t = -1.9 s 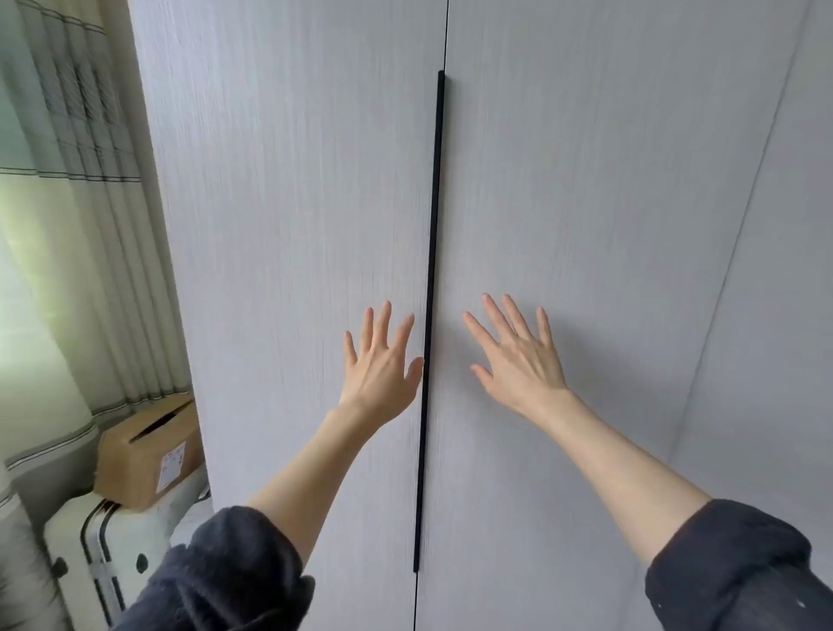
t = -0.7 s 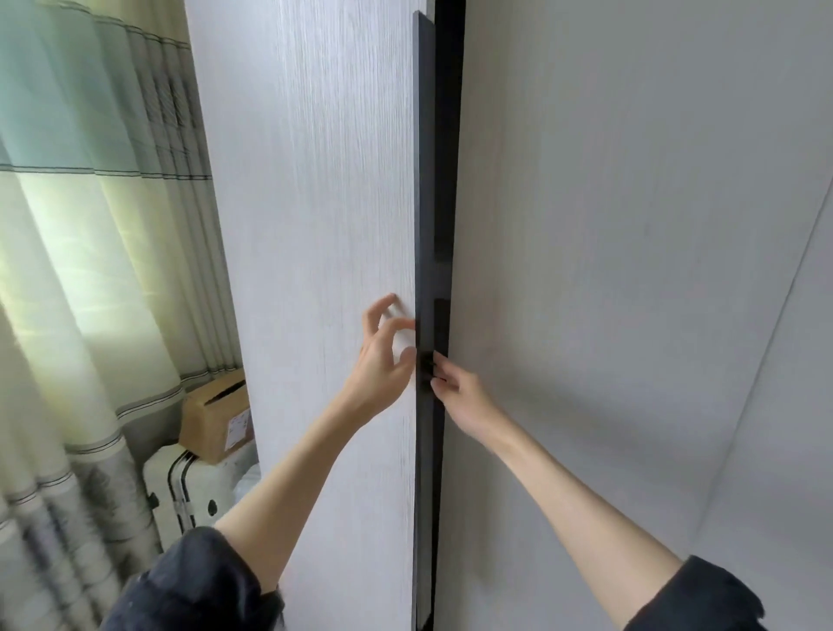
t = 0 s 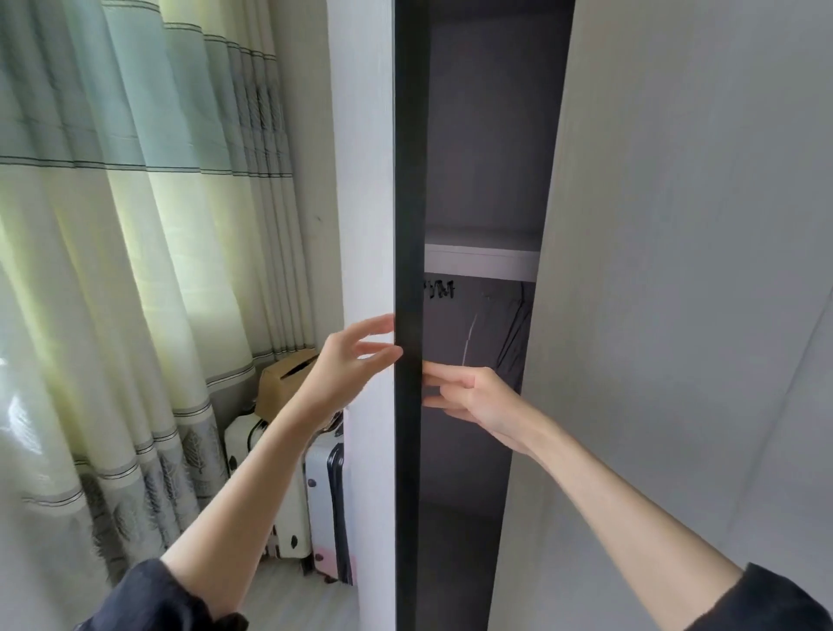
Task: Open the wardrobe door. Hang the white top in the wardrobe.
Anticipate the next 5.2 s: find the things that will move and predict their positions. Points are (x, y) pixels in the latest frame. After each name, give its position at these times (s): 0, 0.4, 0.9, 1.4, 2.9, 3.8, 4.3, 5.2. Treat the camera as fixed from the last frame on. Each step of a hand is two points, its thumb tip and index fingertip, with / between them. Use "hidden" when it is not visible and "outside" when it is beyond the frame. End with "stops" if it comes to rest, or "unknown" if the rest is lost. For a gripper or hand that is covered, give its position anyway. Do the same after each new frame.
grey wardrobe door with black handle: (377, 312) (253, 319) (218, 331) (218, 331) hidden hidden hidden hidden
plain grey wardrobe door: (677, 325) (677, 325) (677, 325) (677, 325) outside outside stops
left hand: (398, 347)/(398, 314) (216, 361)/(233, 334) (276, 394)/(302, 368) (508, 321)/(507, 298) outside outside unknown
right hand: (440, 386)/(403, 366) (280, 410)/(268, 378) (360, 395)/(375, 359) (565, 341)/(569, 305) outside unknown

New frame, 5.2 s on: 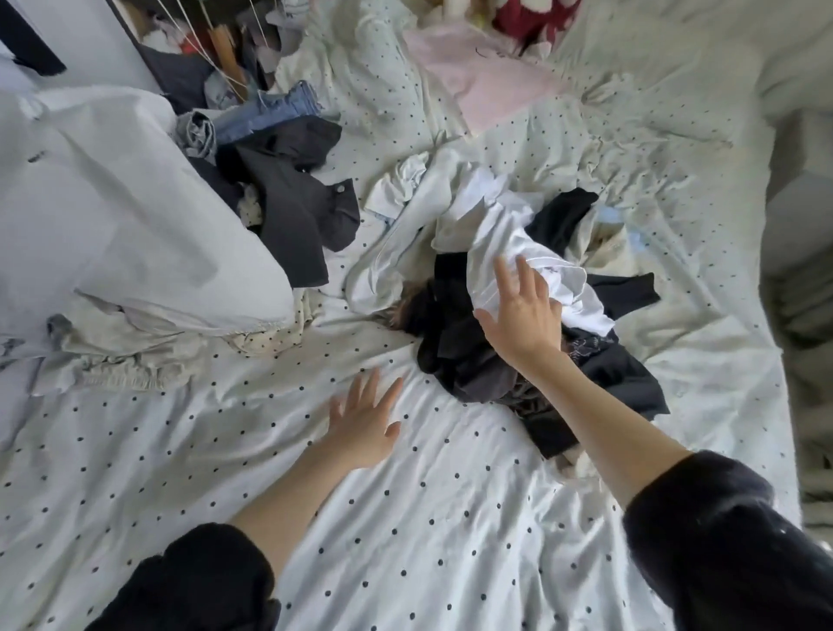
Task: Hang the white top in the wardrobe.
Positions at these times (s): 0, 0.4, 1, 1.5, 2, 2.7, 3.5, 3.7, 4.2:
white top with bear print: (521, 254) (524, 272) (495, 271) (372, 281) (122, 518) hidden hidden hidden hidden
left hand: (398, 417)/(401, 373) (393, 422)/(395, 391) (398, 391)/(388, 304) unknown
right hand: (480, 306)/(498, 255) (492, 300)/(485, 296) (507, 150)/(561, 261) unknown

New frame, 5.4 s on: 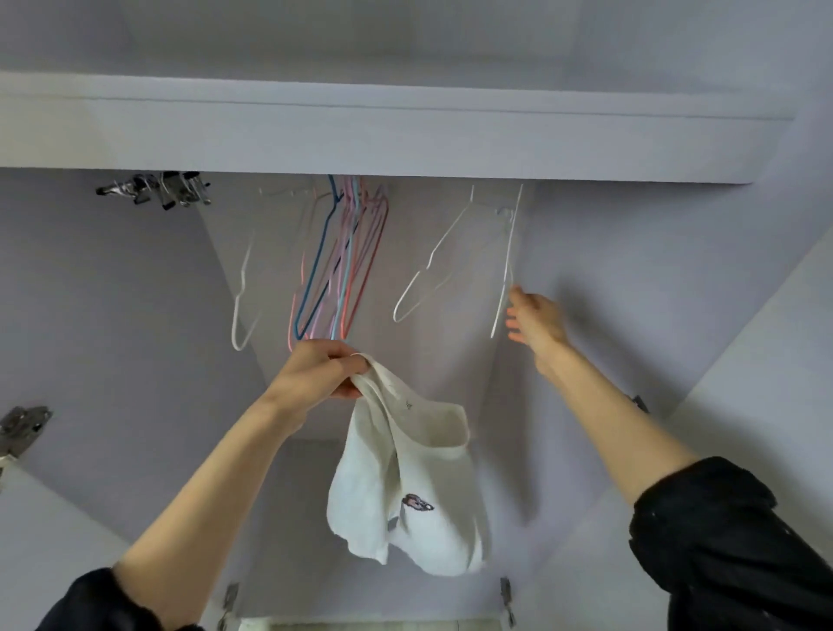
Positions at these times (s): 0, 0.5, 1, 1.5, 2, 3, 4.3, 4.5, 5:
white top with bear print: (406, 475) (353, 479) (393, 483) (400, 510) (372, 528) (373, 513) (349, 496) (356, 494) (382, 481)
white wire hanger: (506, 267) (510, 257) (536, 304) (500, 418) (464, 441) (406, 420) (387, 418) (396, 415) (429, 419)
left hand: (358, 369)/(368, 369) (356, 369)/(362, 369) (373, 395)/(381, 392) (382, 422)/(390, 414) (363, 436)/(368, 433) (304, 416)/(313, 413) (296, 400)/(307, 393) (281, 397)/(289, 394) (278, 377)/(280, 389)
right hand: (512, 288)/(504, 313) (503, 286)/(495, 258) (530, 351)/(541, 387) (562, 397)/(554, 429) (512, 417)/(534, 446) (452, 401)/(472, 428) (430, 426)/(420, 426) (435, 422)/(425, 423) (423, 423)/(421, 424)

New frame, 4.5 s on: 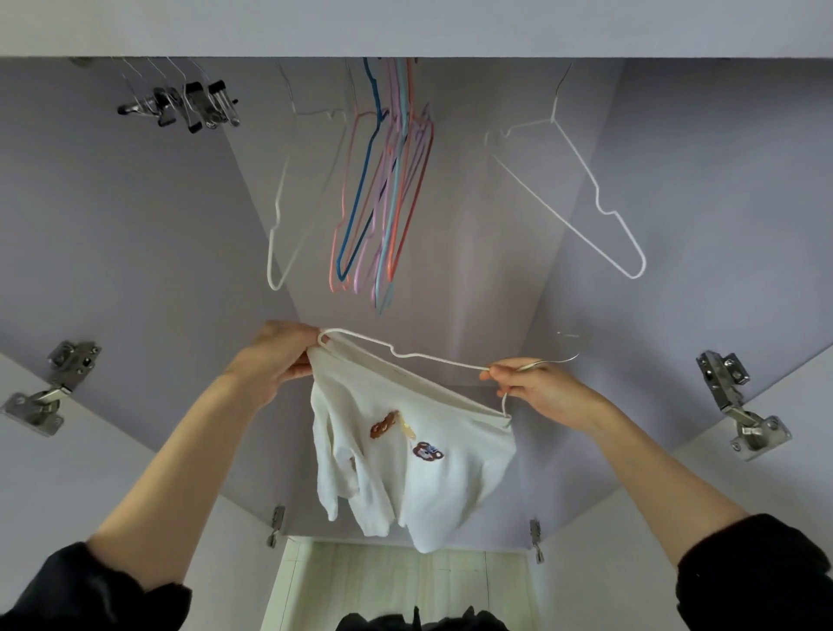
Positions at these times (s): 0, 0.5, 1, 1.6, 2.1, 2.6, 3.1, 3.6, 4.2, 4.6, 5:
white top with bear print: (406, 442) (433, 431) (451, 427) (397, 442) (391, 422) (406, 431) (466, 464) (622, 516) (634, 440) (581, 435) (574, 374)
white wire hanger: (449, 364) (485, 369) (453, 330) (413, 312) (371, 309) (405, 315) (481, 367) (640, 367) (707, 312) (642, 280) (640, 190)
white wire hanger: (562, 185) (562, 185) (562, 185) (562, 185) (562, 185) (562, 185) (562, 185) (562, 185) (579, 161) (547, 185) (472, 179)
left hand: (327, 341)/(335, 338) (323, 320)/(326, 333) (382, 339)/(378, 351) (322, 334)/(331, 329) (288, 342)/(300, 334) (320, 344)/(332, 339) (396, 373)/(406, 363) (496, 299)/(517, 284) (616, 198)/(619, 209) (507, 214)/(518, 243) (445, 224)/(460, 242)
right hand: (488, 373)/(477, 374) (475, 374)/(472, 375) (452, 321)/(448, 324) (491, 349)/(484, 337) (497, 322)/(487, 323) (492, 348)/(485, 323) (497, 369)/(488, 383) (623, 385)/(611, 382) (672, 348)/(651, 332) (608, 304)/(601, 265) (610, 230)/(603, 195)

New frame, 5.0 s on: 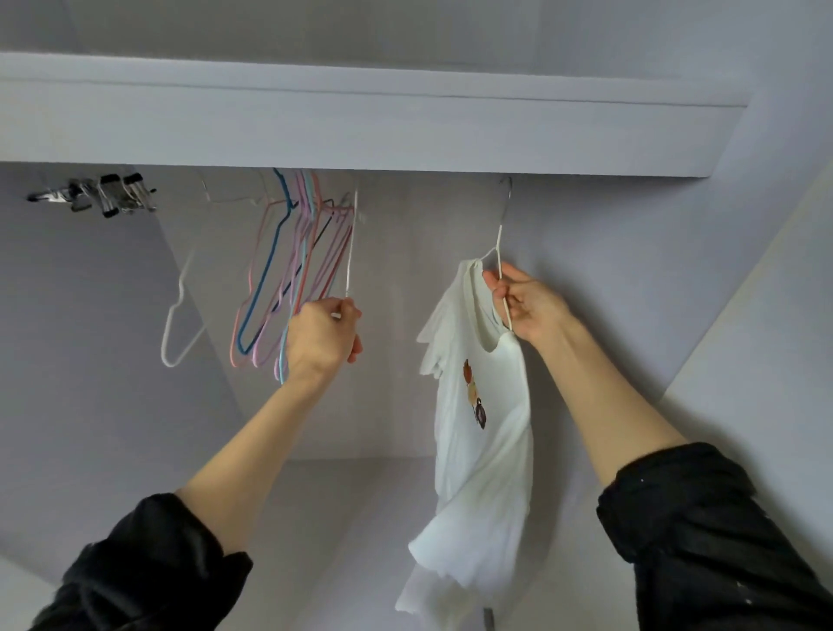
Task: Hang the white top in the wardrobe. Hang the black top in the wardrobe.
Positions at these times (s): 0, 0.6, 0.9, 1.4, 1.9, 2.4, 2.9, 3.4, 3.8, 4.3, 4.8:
white top with bear print: (475, 436) (457, 335) (472, 359) (456, 353) hidden hidden hidden hidden hidden hidden hidden
white wire hanger: (498, 267) (508, 207) (524, 226) (533, 219) (537, 232) stops
white wire hanger: (351, 260) (342, 244) (343, 248) (318, 264) (318, 286) stops
bunch of colored hangers: (297, 273) (305, 252) (306, 251) (286, 263) (252, 302) stops
left hand: (342, 298)/(358, 314) (325, 302)/(343, 320) (323, 304)/(341, 322) (299, 344)/(303, 307) (347, 502)/(369, 480) unknown
right hand: (495, 300)/(488, 269) (503, 228)/(502, 203) (520, 244)/(516, 225) (517, 266)/(519, 239) (491, 558)/(476, 525) unknown

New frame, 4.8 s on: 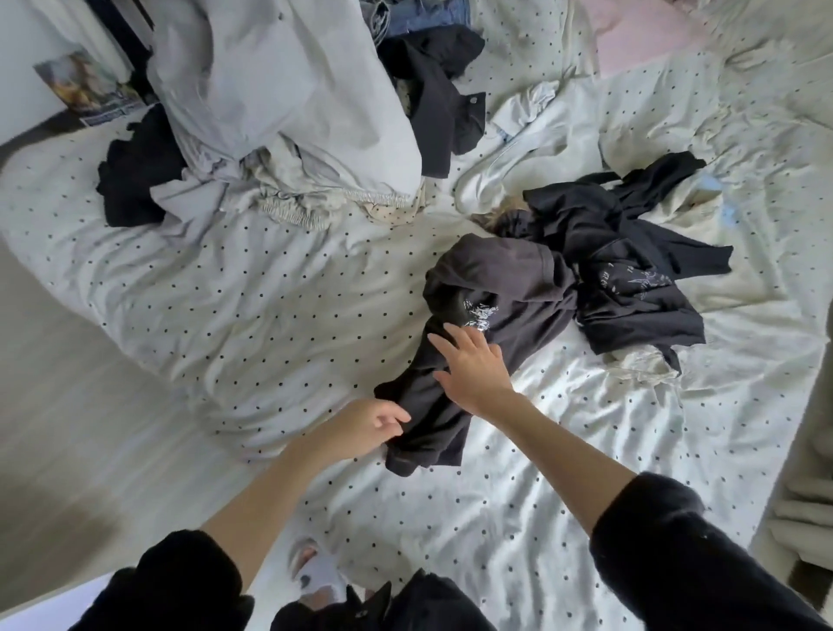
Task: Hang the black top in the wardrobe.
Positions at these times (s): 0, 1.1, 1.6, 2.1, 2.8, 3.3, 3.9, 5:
black top with white print: (469, 332) (484, 344) (540, 402) (303, 275) outside hidden hidden hidden
left hand: (399, 423)/(411, 418) (442, 405)/(452, 401) (517, 322)/(531, 325) outside/(12, 74) unknown
right hand: (433, 368)/(429, 329) (475, 384)/(493, 392) (578, 351)/(582, 381) (266, 34)/(231, 18) unknown

